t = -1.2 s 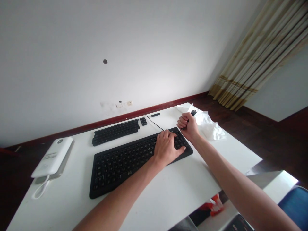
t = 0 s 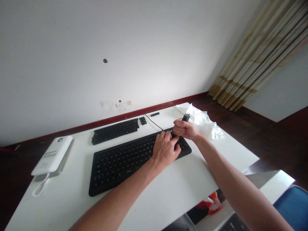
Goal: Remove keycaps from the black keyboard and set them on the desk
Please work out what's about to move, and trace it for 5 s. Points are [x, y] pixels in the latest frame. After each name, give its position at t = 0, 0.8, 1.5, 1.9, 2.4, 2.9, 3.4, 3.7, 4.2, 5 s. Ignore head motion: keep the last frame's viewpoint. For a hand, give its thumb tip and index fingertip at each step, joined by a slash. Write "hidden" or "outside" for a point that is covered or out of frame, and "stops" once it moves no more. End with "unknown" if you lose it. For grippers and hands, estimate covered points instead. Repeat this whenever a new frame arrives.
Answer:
black keycap puller: [182, 124] [187, 120] [174, 122] [155, 122] [156, 123] [161, 126] stops
black keycap: hidden hidden hidden [167, 133] [169, 131] [158, 119] [155, 119] [154, 118] stops
left hand: [178, 144]/[179, 139] [179, 145]/[181, 137] [173, 134]/[165, 115] [158, 123]/[158, 122] [158, 123]/[161, 126] [164, 127]/[163, 128] stops
right hand: [176, 124]/[185, 128] [182, 118]/[188, 123] [175, 115]/[169, 123] [166, 134]/[167, 133] [170, 132]/[169, 131] [159, 120]/[158, 120] [157, 120]/[159, 120] [156, 119]/[157, 119] stops

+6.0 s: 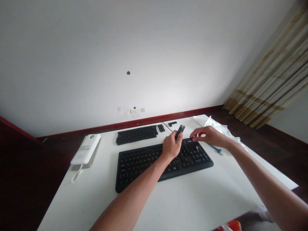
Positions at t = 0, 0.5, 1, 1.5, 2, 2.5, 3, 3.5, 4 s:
black keycap: [191, 139] [175, 127] [175, 127] [174, 126] stops
black keycap: hidden hidden hidden hidden hidden hidden [198, 148] [195, 141] [186, 128]
right hand: [192, 139]/[190, 138] [178, 127]/[176, 126] [176, 128]/[178, 128] [176, 126]/[176, 127] [176, 126]/[176, 127] [182, 124]/[181, 124] [200, 149]/[197, 148] [196, 142]/[196, 142] [187, 128]/[185, 128]

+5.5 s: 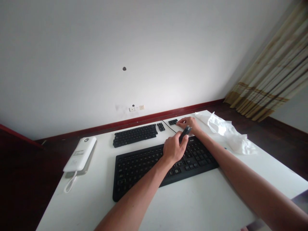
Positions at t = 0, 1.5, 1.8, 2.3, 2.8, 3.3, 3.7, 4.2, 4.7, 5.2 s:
black keycap puller: [184, 134] [208, 127] [208, 131] [206, 134] [205, 135] [202, 134] [207, 139] [208, 134] stops
left hand: [187, 135]/[185, 139] [200, 156]/[191, 148] [203, 165]/[194, 152] [206, 169]/[196, 151] [205, 169]/[196, 153] [206, 171]/[202, 156] [206, 171]/[201, 156] [206, 171]/[200, 155] [208, 169]/[201, 152] [208, 168]/[201, 150]
right hand: [178, 123]/[178, 124] [212, 115]/[211, 121] [212, 119]/[211, 121] [202, 122]/[205, 124] [200, 124]/[203, 126] [195, 127]/[196, 132] [200, 136]/[203, 143] [202, 127]/[206, 132] [203, 121]/[210, 127] [201, 123]/[208, 127]

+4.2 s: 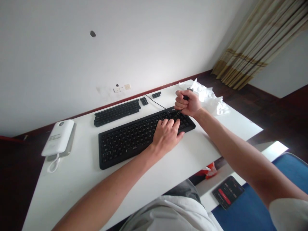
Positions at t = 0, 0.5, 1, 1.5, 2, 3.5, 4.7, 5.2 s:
black keycap puller: [185, 99] [186, 100] [186, 99] [185, 99] [189, 99] [189, 98] [191, 102] [192, 102]
right hand: [180, 93]/[184, 98] [182, 88]/[189, 93] [180, 90]/[187, 94] [176, 93]/[183, 97] [180, 96]/[188, 99] [181, 90]/[187, 95] [184, 102]/[186, 108] [186, 102]/[187, 108]

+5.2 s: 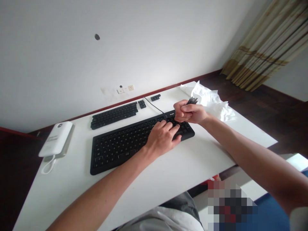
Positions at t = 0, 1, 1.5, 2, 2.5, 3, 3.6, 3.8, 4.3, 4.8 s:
black keycap puller: [188, 108] [190, 99] [190, 100] [188, 100] [187, 104] [191, 102] [191, 101] [192, 99] [195, 97] [188, 103]
left hand: [180, 136]/[179, 127] [186, 133]/[180, 123] [186, 133]/[181, 123] [186, 133]/[179, 123] [186, 133]/[181, 125] [186, 133]/[182, 124] [186, 133]/[182, 123] [186, 133]/[183, 123] [178, 139]/[173, 132] [177, 138]/[173, 130]
right hand: [181, 109]/[183, 114] [182, 93]/[186, 95] [180, 93]/[185, 96] [179, 94]/[184, 97] [177, 104]/[182, 109] [183, 100]/[188, 104] [185, 97]/[190, 101] [187, 94]/[192, 98] [193, 88]/[196, 93] [181, 100]/[186, 107]

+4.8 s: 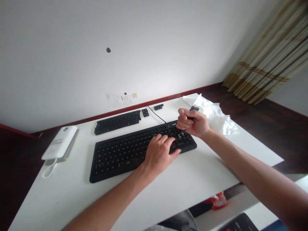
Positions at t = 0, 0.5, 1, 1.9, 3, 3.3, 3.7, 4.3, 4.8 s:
black keycap puller: [191, 116] [188, 117] [185, 121] [184, 129] [182, 129] [185, 123] [186, 120] [192, 113] [193, 111]
left hand: [179, 150]/[175, 140] [178, 148]/[176, 141] [179, 148]/[176, 141] [178, 149]/[180, 145] [176, 149]/[177, 144] [178, 150]/[180, 143] [178, 150]/[180, 143] [182, 147]/[181, 140] [181, 146]/[179, 135]
right hand: [184, 113]/[188, 119] [180, 112]/[185, 117] [177, 116]/[180, 123] [175, 134]/[178, 140] [168, 129]/[173, 136] [175, 121]/[179, 128] [179, 114]/[184, 120] [184, 106]/[189, 109] [185, 105]/[190, 108]

